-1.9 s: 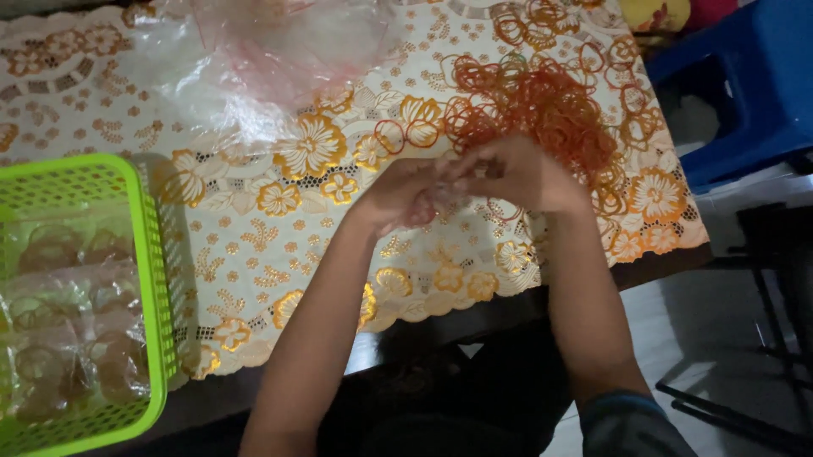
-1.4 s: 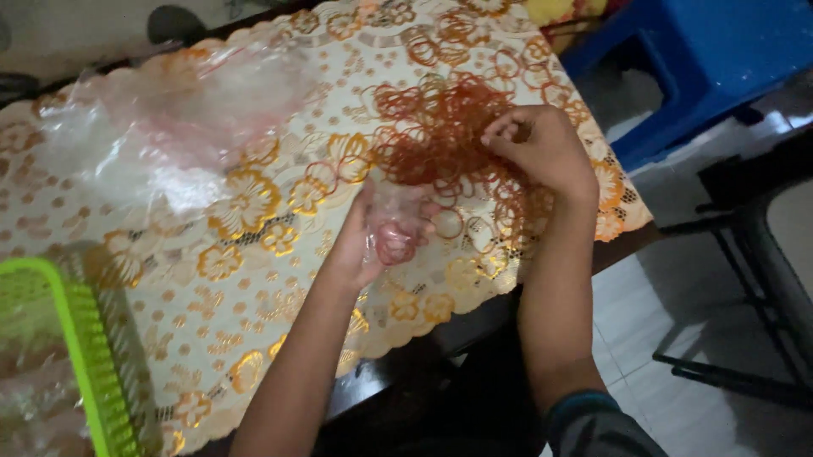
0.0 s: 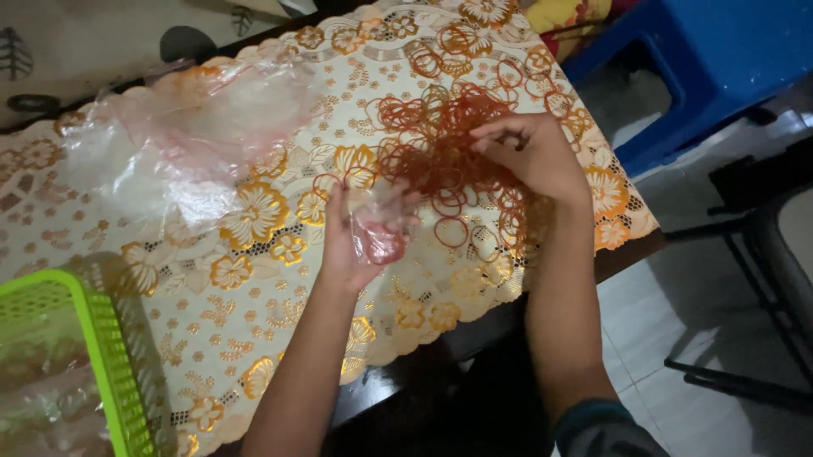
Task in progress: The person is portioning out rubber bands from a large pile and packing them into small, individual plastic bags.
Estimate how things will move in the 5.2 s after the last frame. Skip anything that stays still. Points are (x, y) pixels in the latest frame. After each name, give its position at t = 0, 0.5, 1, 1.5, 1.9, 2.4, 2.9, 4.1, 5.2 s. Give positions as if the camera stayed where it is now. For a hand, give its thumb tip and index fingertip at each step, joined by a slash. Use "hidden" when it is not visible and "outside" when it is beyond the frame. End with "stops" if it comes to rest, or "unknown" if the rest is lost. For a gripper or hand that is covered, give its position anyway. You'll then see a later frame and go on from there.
small clear plastic bag of rubber bands: (377, 228) (362, 226) (348, 229) (357, 235) (368, 237) (377, 259) (378, 264) (376, 255) (275, 199)
red rubber band: (475, 142) (388, 172) (380, 183) (393, 218) (397, 196) hidden hidden hidden hidden
left hand: (338, 181)/(404, 181) (330, 189)/(381, 171) (320, 191)/(370, 170) (333, 201)/(379, 181) (348, 191)/(404, 194) (386, 206)/(394, 238) (395, 223)/(407, 233) (382, 223)/(390, 251) (234, 172)/(284, 155)
right hand: (480, 151)/(470, 135) (406, 180)/(402, 165) (411, 178)/(387, 151) (403, 229)/(403, 230) (401, 189)/(401, 184) (383, 227)/(386, 249) (375, 272)/(381, 280) (378, 266)/(371, 267) (338, 183)/(346, 185)

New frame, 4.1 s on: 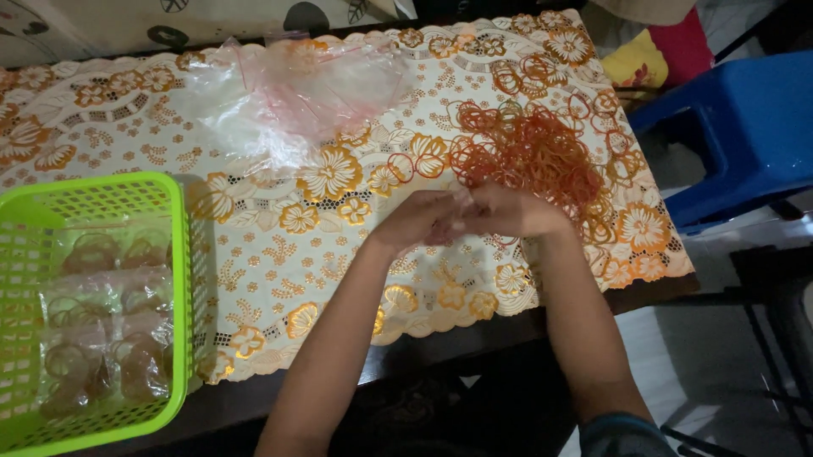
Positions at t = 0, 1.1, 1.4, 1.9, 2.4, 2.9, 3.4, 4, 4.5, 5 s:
small clear plastic bag of rubber bands: (448, 222) (359, 159) (358, 159) (387, 180) (381, 179) (387, 189) (399, 200) (410, 197) (408, 210) (406, 209)
red rubber bands, small bunch: (401, 168) (407, 165) (406, 159) (424, 158) (422, 155) (417, 192) (441, 197) (429, 161) hidden hidden
left hand: (459, 196)/(461, 222) (333, 126)/(378, 123) (334, 126)/(377, 125) (369, 140)/(413, 147) (360, 140)/(410, 141) (370, 146)/(418, 154) (396, 159)/(443, 168) (415, 167)/(438, 181) (425, 181)/(416, 211) (422, 181)/(425, 204)
right hand: (450, 230)/(441, 232) (413, 161)/(419, 165) (410, 160)/(417, 169) (421, 151)/(418, 145) (434, 139)/(431, 124) (419, 194)/(413, 198) (450, 205)/(446, 210) (429, 169)/(424, 155) (418, 205)/(413, 209) (406, 208)/(403, 213)

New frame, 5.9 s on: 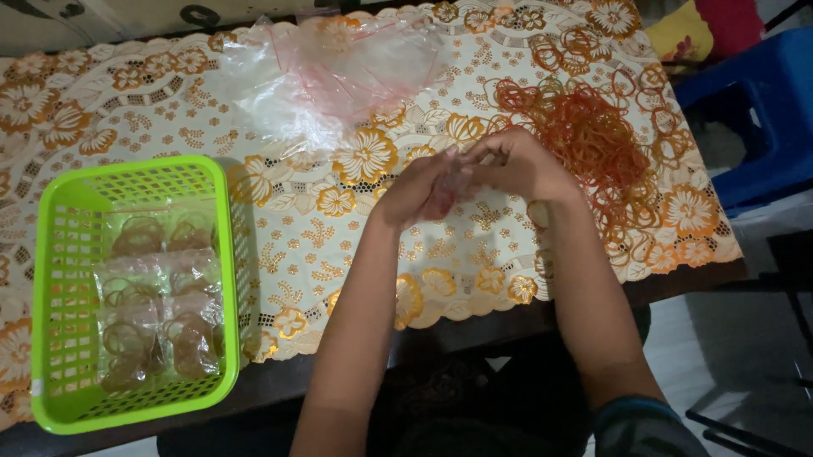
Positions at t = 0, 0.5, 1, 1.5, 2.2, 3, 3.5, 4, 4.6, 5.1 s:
small clear plastic bag of rubber bands: (447, 185) (466, 189) (490, 195) (488, 194) (488, 192) (478, 178) (459, 177) (462, 177) (442, 181) (420, 183)
red rubber band: hidden hidden hidden hidden (578, 158) (582, 137) (542, 146) (516, 153) (488, 153) (454, 193)
left hand: (458, 145)/(465, 177) (461, 141)/(497, 168) (477, 147)/(524, 169) (485, 152)/(521, 174) (484, 150)/(521, 170) (469, 139)/(513, 150) (449, 139)/(492, 135) (464, 148)/(496, 137) (430, 148)/(441, 167) (405, 145)/(450, 143)
right hand: (465, 170)/(459, 164) (480, 169)/(472, 156) (607, 117)/(601, 118) (577, 154)/(576, 143) (576, 161)/(577, 154) (579, 141)/(589, 135) (549, 163)/(552, 146) (530, 155)/(532, 142) (516, 149)/(519, 113) (456, 198)/(450, 200)

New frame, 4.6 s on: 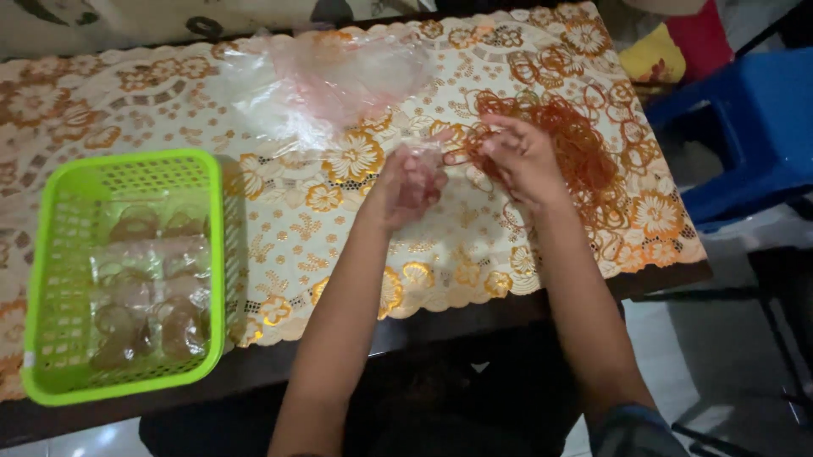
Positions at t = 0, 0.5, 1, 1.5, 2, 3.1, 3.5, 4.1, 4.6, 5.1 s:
small clear plastic bag of rubber bands: (418, 178) (398, 179) (412, 184) (419, 190) (425, 200) (435, 169) (431, 184) (434, 165) (438, 158) (438, 159)
red rubber band: (460, 152) (429, 188) (449, 147) hidden hidden hidden hidden hidden hidden hidden
left hand: (406, 146)/(417, 164) (383, 143)/(427, 143) (410, 139)/(446, 160) (434, 161)/(438, 190) (443, 173)/(440, 200) (441, 169)/(447, 164) (429, 141)/(460, 164) (411, 122)/(462, 152) (419, 125)/(464, 147) (420, 127)/(461, 147)
right hand: (485, 149)/(488, 117) (430, 192)/(424, 194) (459, 140)/(462, 141) (439, 161)/(443, 190) (440, 172)/(431, 192) (456, 157)/(455, 147) (452, 162)/(451, 152) (532, 100)/(517, 96) (484, 165)/(496, 157) (512, 126)/(516, 122)

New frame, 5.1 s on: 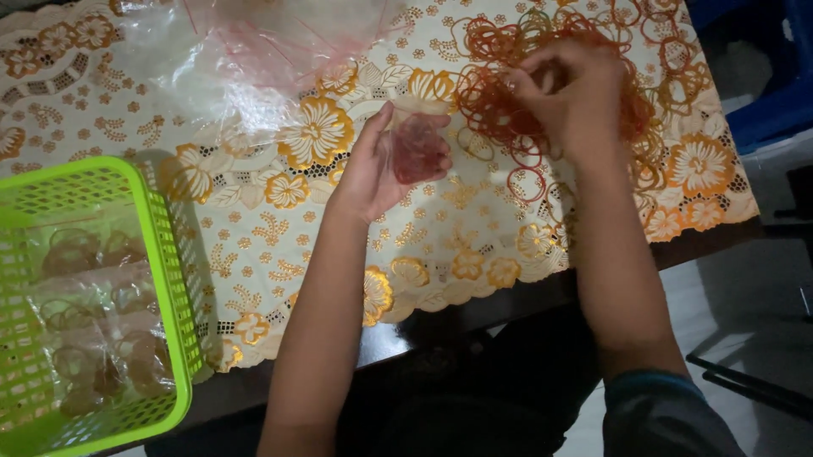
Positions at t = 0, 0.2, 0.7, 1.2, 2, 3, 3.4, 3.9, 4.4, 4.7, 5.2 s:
small clear plastic bag of rubber bands: (418, 143) (418, 144) (417, 145) (414, 148) (384, 134) (398, 151) (390, 147) (406, 155) (405, 152) (414, 161) (425, 171)
red rubber band: hidden hidden (462, 102) (455, 109) (457, 100) (442, 117) (438, 133) (453, 131) (446, 160) (470, 159) (449, 130)
left hand: (389, 105)/(448, 123) (389, 105)/(447, 122) (389, 105)/(448, 122) (390, 105)/(448, 121) (324, 102)/(405, 85) (353, 106)/(431, 114) (339, 105)/(423, 106) (369, 109)/(436, 113) (348, 111)/(431, 107) (371, 108)/(444, 119) (421, 137)/(438, 172)
right hand: (516, 81)/(521, 75) (480, 88)/(482, 91) (462, 81)/(462, 95) (446, 102)/(458, 103) (466, 105)/(458, 85) (460, 119)/(441, 101) (481, 129)/(440, 106) (477, 110)/(466, 117) (454, 160)/(445, 168) (478, 166)/(472, 167) (447, 135)/(452, 124)

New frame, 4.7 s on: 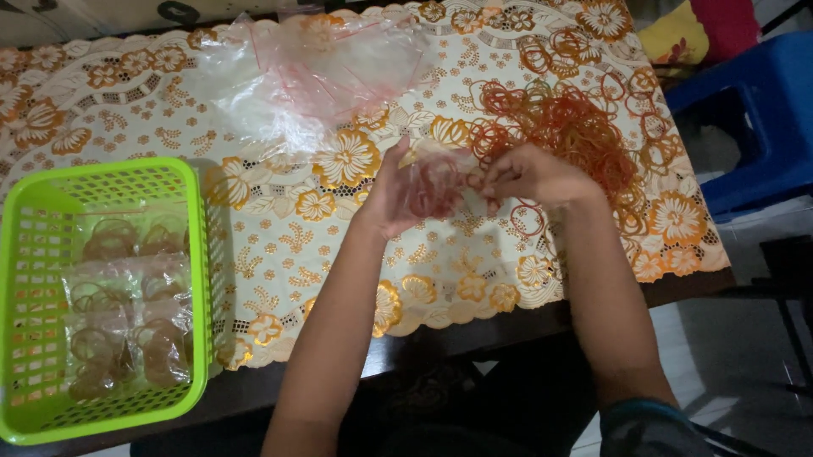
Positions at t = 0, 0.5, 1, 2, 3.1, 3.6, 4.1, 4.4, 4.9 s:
small clear plastic bag of rubber bands: (436, 183) (444, 193) (450, 206) (450, 196) (446, 180) (442, 178) (445, 181) (458, 174) (463, 168)
red rubber band: (483, 187) (467, 160) hidden hidden hidden hidden hidden hidden hidden
left hand: (406, 135)/(463, 151) (443, 164)/(455, 194) (462, 184)/(455, 209) (455, 157)/(474, 193) (457, 164)/(459, 156) (456, 162)/(455, 154) (456, 168)/(458, 162) (447, 165)/(445, 160) (449, 169)/(451, 167)
right hand: (489, 194)/(483, 195) (466, 164)/(470, 156) (448, 205)/(456, 226) (477, 185)/(467, 175) (468, 173)/(467, 166) (470, 172)/(467, 165) (470, 173)/(468, 165) (484, 155)/(481, 155) (484, 134)/(477, 135)

